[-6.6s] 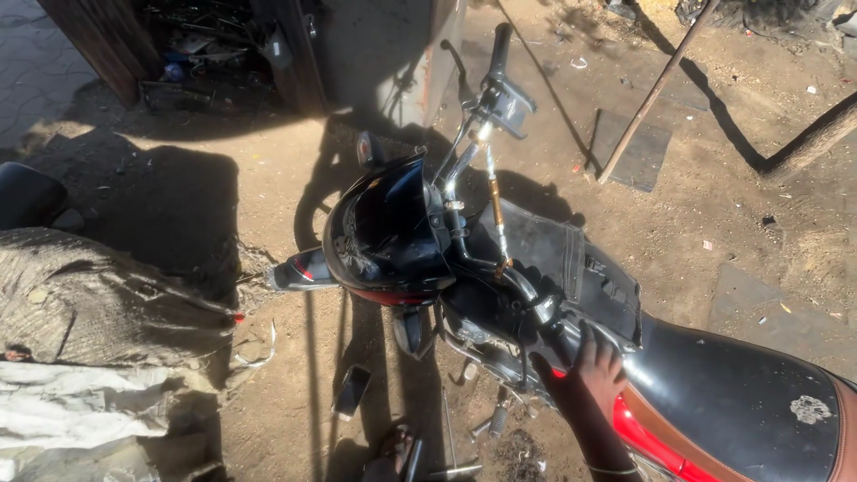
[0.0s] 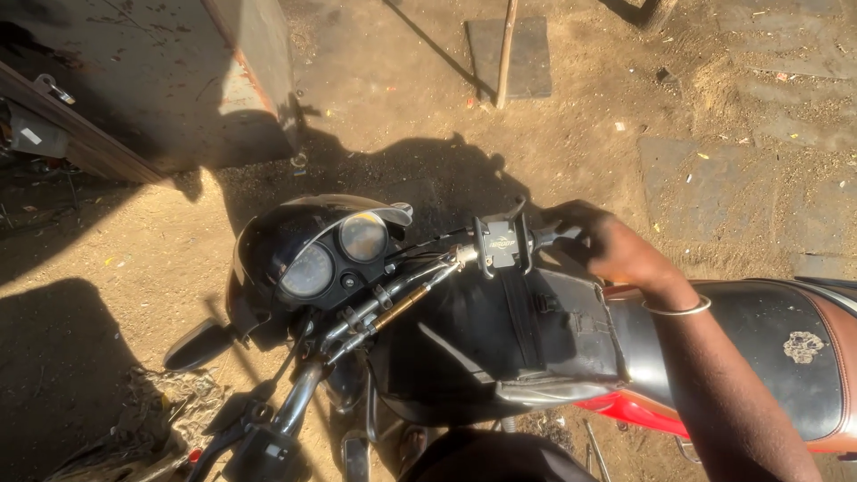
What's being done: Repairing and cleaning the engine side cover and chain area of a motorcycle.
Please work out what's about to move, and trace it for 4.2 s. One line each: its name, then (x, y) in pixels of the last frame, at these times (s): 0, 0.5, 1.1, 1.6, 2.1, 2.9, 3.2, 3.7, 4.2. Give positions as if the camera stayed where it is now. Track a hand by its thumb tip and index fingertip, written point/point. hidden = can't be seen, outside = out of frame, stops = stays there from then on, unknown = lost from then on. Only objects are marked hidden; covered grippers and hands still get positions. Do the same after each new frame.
red and black motorcycle: (502, 341) (483, 349) (492, 341) (494, 336) (485, 332) (485, 338) stops
right hand: (542, 263)/(530, 208) (534, 288)/(543, 278) (535, 271)/(533, 245) (532, 269)/(529, 242) (534, 265)/(534, 237) (534, 261)/(529, 242) (534, 275)/(522, 245) (535, 271)/(530, 248) (534, 267)/(529, 242)

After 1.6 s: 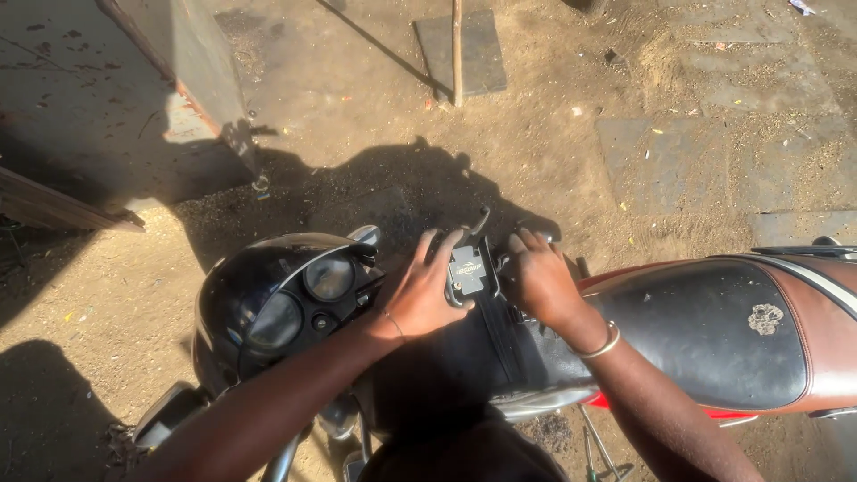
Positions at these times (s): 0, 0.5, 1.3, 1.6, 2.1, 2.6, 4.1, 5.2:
left hand: (463, 321)/(458, 236) (476, 311)/(458, 219) (473, 306)/(454, 215) (471, 308)/(454, 216) (471, 312)/(451, 216) (469, 308)/(450, 215) stops

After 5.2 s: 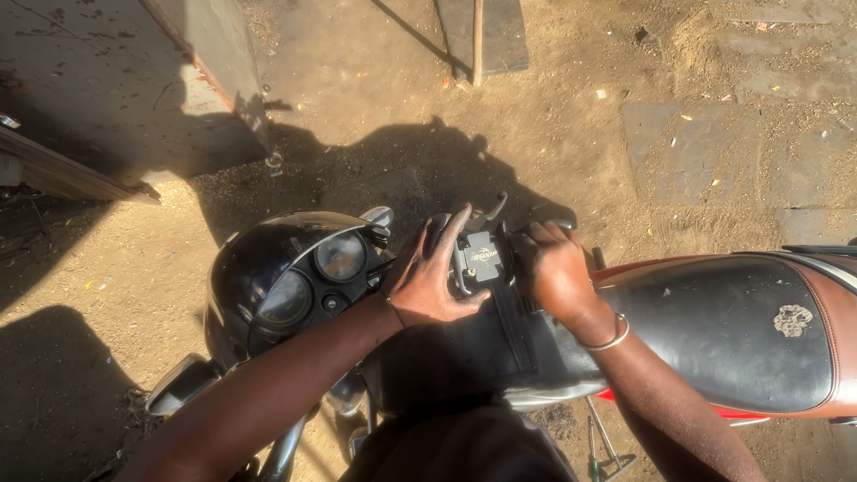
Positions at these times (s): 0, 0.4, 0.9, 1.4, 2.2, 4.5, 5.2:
red and black motorcycle: (473, 348) (474, 349) (468, 346) (474, 341) (474, 346) (468, 325) (474, 329)
left hand: (482, 296)/(464, 204) (478, 294)/(462, 205) (475, 292)/(457, 205) (474, 286)/(456, 203) (471, 289)/(459, 191) outside outside/(138, 466)
right hand: (519, 266)/(510, 243) (531, 270)/(505, 246) (515, 268)/(508, 237) (534, 268)/(541, 267) (519, 249)/(520, 229) (496, 243)/(476, 215) (511, 236)/(506, 191)

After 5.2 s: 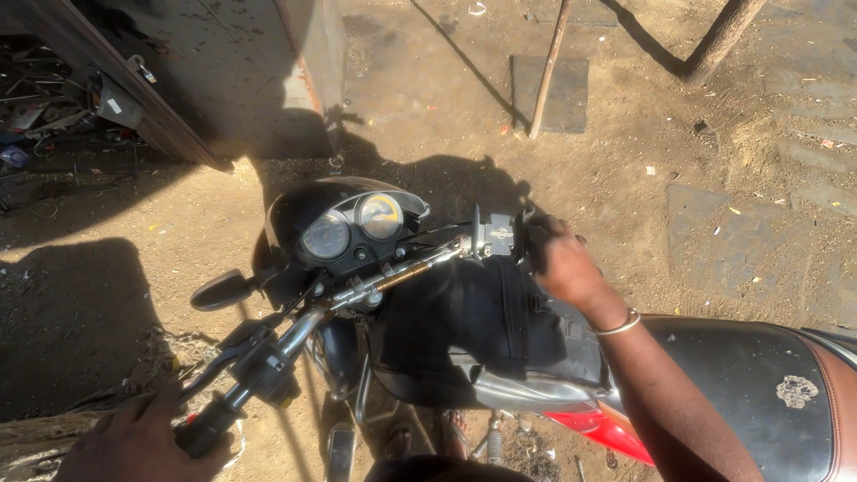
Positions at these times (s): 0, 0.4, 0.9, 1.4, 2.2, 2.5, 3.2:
red and black motorcycle: (489, 332) (488, 341) (490, 345) (486, 344) (478, 329) (481, 336) (470, 351)
left hand: (221, 443)/(163, 383) (246, 446)/(195, 397) (257, 444)/(215, 407) (263, 445)/(221, 390) (294, 445)/(277, 389) (297, 452)/(284, 392) (255, 452)/(232, 411)
right hand: (537, 260)/(540, 219) (540, 229)/(552, 228) (552, 249)/(541, 241) (564, 225)/(563, 229) (572, 231)/(559, 240) (569, 234)/(555, 237) (550, 232)/(538, 248)

